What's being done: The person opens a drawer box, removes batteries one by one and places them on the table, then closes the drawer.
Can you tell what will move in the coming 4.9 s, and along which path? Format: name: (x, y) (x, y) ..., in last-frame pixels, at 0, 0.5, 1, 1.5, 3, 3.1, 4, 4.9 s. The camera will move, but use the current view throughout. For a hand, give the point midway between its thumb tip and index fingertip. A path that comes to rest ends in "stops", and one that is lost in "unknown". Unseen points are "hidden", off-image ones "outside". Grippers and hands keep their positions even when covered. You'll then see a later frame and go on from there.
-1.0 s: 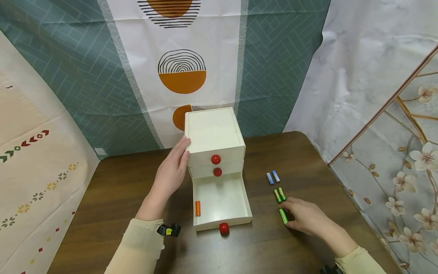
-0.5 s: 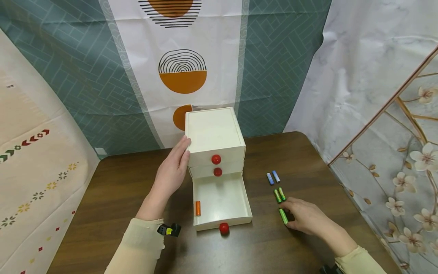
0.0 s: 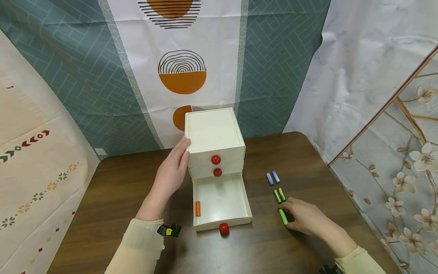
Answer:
right hand: (280, 219) (280, 220) (278, 217) (275, 208) (248, 199) (247, 199) (231, 200) (215, 204)

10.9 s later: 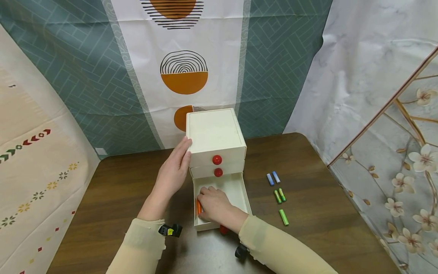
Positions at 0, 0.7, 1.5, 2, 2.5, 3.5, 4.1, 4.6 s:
orange battery: (199, 207) (200, 206) (201, 205) (203, 204) (207, 204) (219, 202) (231, 200) (237, 199)
right hand: (198, 210) (199, 209) (199, 207) (201, 206) (205, 205) (216, 204) (228, 202) (235, 202)

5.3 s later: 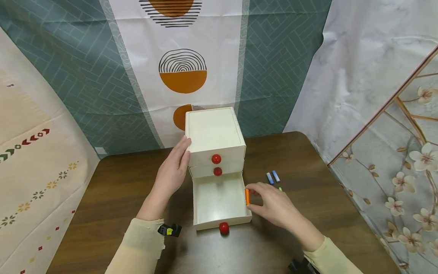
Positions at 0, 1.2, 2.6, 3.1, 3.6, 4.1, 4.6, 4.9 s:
orange battery: (247, 196) (272, 198) (291, 206) (290, 210) stops
right hand: (245, 199) (269, 199) (288, 209) (288, 213) stops

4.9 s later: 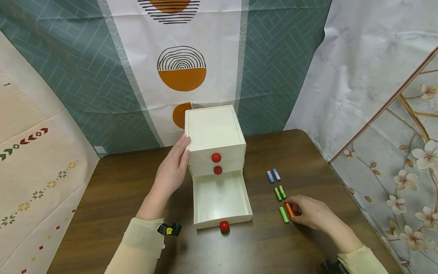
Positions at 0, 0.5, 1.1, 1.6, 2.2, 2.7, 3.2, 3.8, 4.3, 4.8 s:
right hand: (286, 213) (286, 212) (286, 213) (285, 213) (285, 212) (285, 213) (286, 213) (287, 209) (283, 205) (278, 204)

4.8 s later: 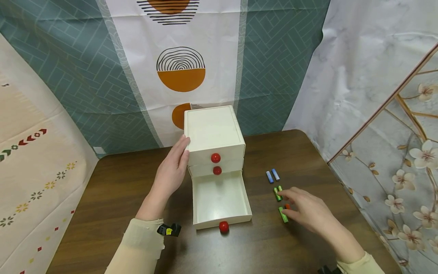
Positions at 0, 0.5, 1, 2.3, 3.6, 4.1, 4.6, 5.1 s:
right hand: (277, 204) (270, 205) (263, 210) (244, 227) (228, 235) (224, 235) stops

